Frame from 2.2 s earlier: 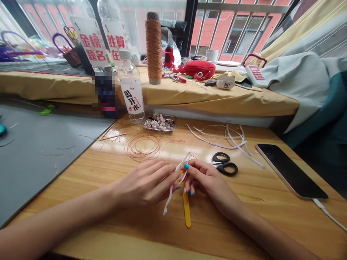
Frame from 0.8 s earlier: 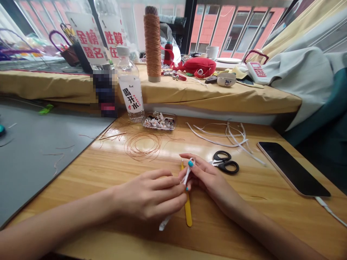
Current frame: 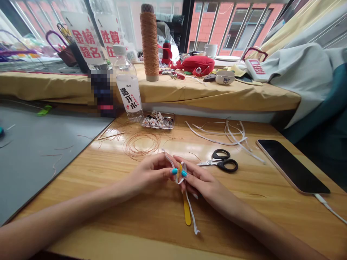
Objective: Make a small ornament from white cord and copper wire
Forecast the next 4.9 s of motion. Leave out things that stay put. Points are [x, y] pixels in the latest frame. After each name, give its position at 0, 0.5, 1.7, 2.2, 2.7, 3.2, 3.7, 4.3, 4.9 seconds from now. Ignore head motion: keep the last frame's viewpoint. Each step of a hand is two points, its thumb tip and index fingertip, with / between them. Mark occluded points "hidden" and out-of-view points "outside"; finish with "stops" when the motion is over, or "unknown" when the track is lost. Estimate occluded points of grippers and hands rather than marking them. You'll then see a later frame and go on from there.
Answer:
white cord piece: [181, 178] [180, 181] [180, 185] [176, 184] [179, 179] [177, 181] stops
left hand: [179, 170]/[179, 171] [174, 174]/[183, 163] [174, 170]/[175, 176] [172, 163]/[178, 168] [170, 163]/[176, 162] [170, 165]/[173, 165] [171, 165]/[175, 163] [160, 176]/[157, 161] [165, 173]/[158, 160]
right hand: [180, 171]/[171, 158] [179, 169]/[170, 159] [177, 173]/[176, 191] [177, 176]/[172, 189] [180, 170]/[177, 175] [177, 174]/[178, 179] [177, 177]/[178, 182] [178, 173]/[180, 178] [177, 175]/[179, 179]

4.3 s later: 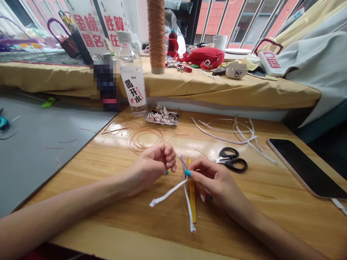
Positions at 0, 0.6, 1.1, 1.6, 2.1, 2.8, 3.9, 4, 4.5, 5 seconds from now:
white cord piece: [185, 180] [184, 181] [184, 176] [187, 176] [189, 172] [182, 180] [180, 178] [181, 178] stops
left hand: [167, 174]/[164, 158] [173, 171]/[165, 157] [177, 172]/[177, 163] [183, 182]/[196, 179] [181, 174]/[185, 175] [183, 167]/[184, 170] [181, 162]/[179, 168] [181, 162]/[179, 168] [183, 166]/[183, 171] [183, 164]/[180, 169]
right hand: [186, 172]/[187, 176] [185, 173]/[186, 177] [189, 165]/[189, 169] [188, 168]/[190, 168] [189, 166]/[181, 170] [184, 177]/[179, 185] [180, 186]/[182, 200] [178, 188]/[182, 201] [178, 185]/[188, 200] [179, 184]/[184, 196]

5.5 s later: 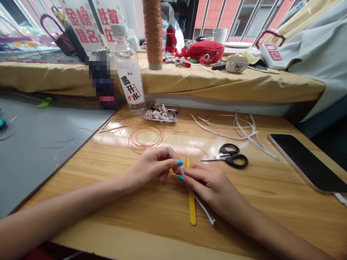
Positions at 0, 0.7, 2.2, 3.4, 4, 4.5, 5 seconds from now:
white cord piece: [182, 172] [180, 173] [189, 173] [183, 169] [177, 164] [182, 165] [184, 164]
left hand: [181, 161]/[179, 167] [181, 163]/[175, 169] [182, 198]/[193, 184] [184, 177]/[191, 166] [184, 172]/[183, 169] [176, 167]/[189, 150] [175, 163]/[187, 165]
right hand: [183, 177]/[172, 180] [181, 175]/[174, 180] [187, 169]/[185, 176] [183, 173]/[186, 189] [180, 177]/[179, 187] [183, 169]/[183, 185] [187, 167]/[181, 178]

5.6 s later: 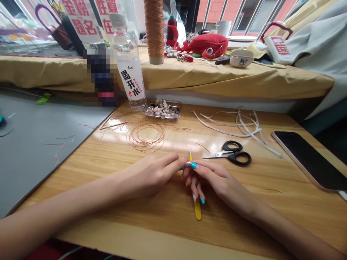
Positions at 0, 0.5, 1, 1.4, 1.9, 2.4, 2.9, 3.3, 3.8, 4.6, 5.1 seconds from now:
white cord piece: [188, 164] [187, 166] [185, 159] [186, 165] [185, 164] [186, 163] [186, 165] [186, 163] [187, 168] [186, 167] [196, 179]
left hand: [177, 171]/[186, 169] [180, 176]/[184, 170] [173, 163]/[181, 169] [181, 164]/[186, 174] [182, 165]/[182, 177] [181, 166]/[186, 174] [180, 168]/[189, 172] [183, 164]/[185, 173] [187, 169]/[187, 184] [184, 171]/[181, 185] [196, 179]/[197, 201]
right hand: [189, 164]/[186, 180] [187, 167]/[189, 184] [193, 158]/[187, 157] [190, 164]/[183, 162] [190, 164]/[184, 165] [191, 164]/[187, 168] [191, 166]/[188, 169] [191, 165]/[182, 162] [191, 168]/[188, 172] [190, 165]/[183, 167] [194, 176]/[181, 183]

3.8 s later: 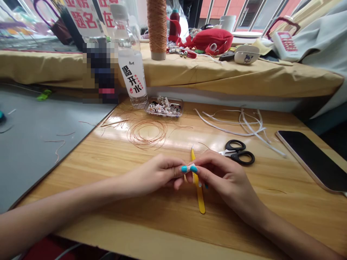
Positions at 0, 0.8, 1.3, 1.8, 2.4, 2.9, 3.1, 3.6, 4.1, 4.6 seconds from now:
white cord piece: [190, 167] [188, 166] [200, 178] [194, 171] hidden hidden hidden hidden hidden hidden
left hand: [190, 168]/[189, 183] [186, 170]/[183, 184] [200, 178]/[200, 201] [187, 170]/[195, 168] [180, 187]/[191, 186] [177, 159]/[179, 157] [173, 147]/[172, 145] [169, 138]/[165, 136] [168, 141]/[164, 137] [168, 136]/[164, 132]
right hand: [193, 167]/[190, 172] [193, 164]/[185, 166] [198, 176]/[184, 183] [191, 173]/[195, 190] [189, 186]/[194, 200] [193, 162]/[186, 165] [210, 158]/[205, 155] [238, 158]/[229, 158] [223, 167]/[217, 164] [222, 163]/[216, 162]

